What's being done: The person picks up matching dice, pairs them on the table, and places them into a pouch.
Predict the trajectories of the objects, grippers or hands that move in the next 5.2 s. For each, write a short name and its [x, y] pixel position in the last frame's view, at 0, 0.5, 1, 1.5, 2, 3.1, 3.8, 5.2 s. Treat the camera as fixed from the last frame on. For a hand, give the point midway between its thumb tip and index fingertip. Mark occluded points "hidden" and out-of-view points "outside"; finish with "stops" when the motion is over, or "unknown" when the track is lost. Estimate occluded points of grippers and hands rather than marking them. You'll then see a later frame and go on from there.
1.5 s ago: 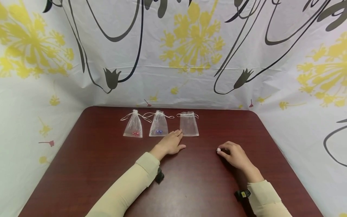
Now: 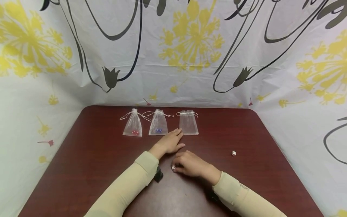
white die: [234, 153] [234, 153] [234, 153] [234, 153] [234, 153] [234, 153] [235, 153] [202, 154]
right hand: [177, 169] [180, 162] [199, 148] [216, 147] [229, 146] [233, 152] [235, 154] [201, 156]

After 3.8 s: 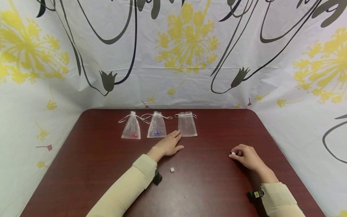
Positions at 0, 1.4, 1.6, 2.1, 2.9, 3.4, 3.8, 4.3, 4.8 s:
white die: [233, 154] [199, 155] [194, 158] [186, 164] stops
right hand: [234, 155] [200, 157] [195, 161] [186, 167] [186, 167] [190, 154] [195, 140] [202, 123] [197, 125]

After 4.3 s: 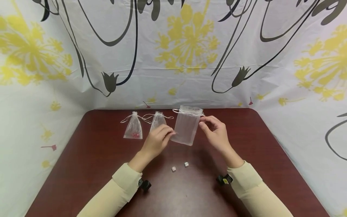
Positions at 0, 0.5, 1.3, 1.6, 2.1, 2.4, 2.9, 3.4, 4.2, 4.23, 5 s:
white die: [174, 169] [174, 169] [174, 169] [174, 169] [174, 169] [172, 168] [173, 169] [175, 155] [172, 131] [171, 130] [160, 150]
sheer white drawstring pouch: [186, 126] [183, 129] [173, 137] [167, 136] [159, 135] [160, 137] [161, 141] [160, 139] [165, 138] [166, 138] [165, 141]
left hand: [178, 133] [174, 136] [168, 133] [161, 131] [155, 132] [156, 135] [158, 138] [157, 137] [161, 134] [162, 134] [165, 135]
right hand: [203, 123] [198, 124] [184, 133] [180, 138] [174, 160] [174, 166] [176, 171] [177, 158] [173, 133] stops

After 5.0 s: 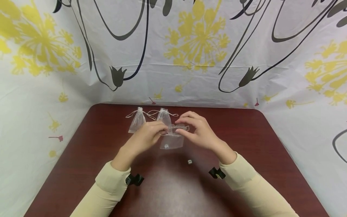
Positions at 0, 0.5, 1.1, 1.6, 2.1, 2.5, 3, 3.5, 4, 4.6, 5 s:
white die: [166, 146] [165, 143] [167, 145] [166, 147] [165, 149] [165, 149] [166, 148] [168, 148] [172, 150] [171, 149] [174, 145]
white die: [190, 162] [190, 162] [190, 162] [190, 162] [190, 162] [189, 160] [196, 136] [195, 128] [185, 129] [176, 149] [179, 145]
right hand: [179, 128] [196, 136] [200, 146] [194, 163] [192, 163] [191, 162] [198, 138] [197, 130] [186, 131] [185, 135] [190, 133]

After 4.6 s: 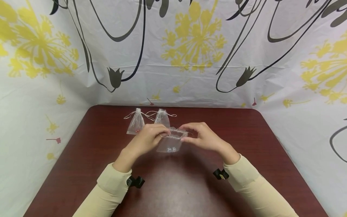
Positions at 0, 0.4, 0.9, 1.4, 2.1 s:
white die: [169, 149] [172, 145] [168, 142] [174, 147] [189, 144]
white die: [174, 149] [176, 145] [173, 144] [178, 149] [194, 146]
sheer white drawstring pouch: [171, 141] [172, 138] [171, 134] [177, 137] [190, 136]
left hand: [172, 135] [170, 130] [159, 119] [160, 121] [176, 125]
right hand: [183, 135] [188, 133] [195, 128] [205, 127] [214, 123]

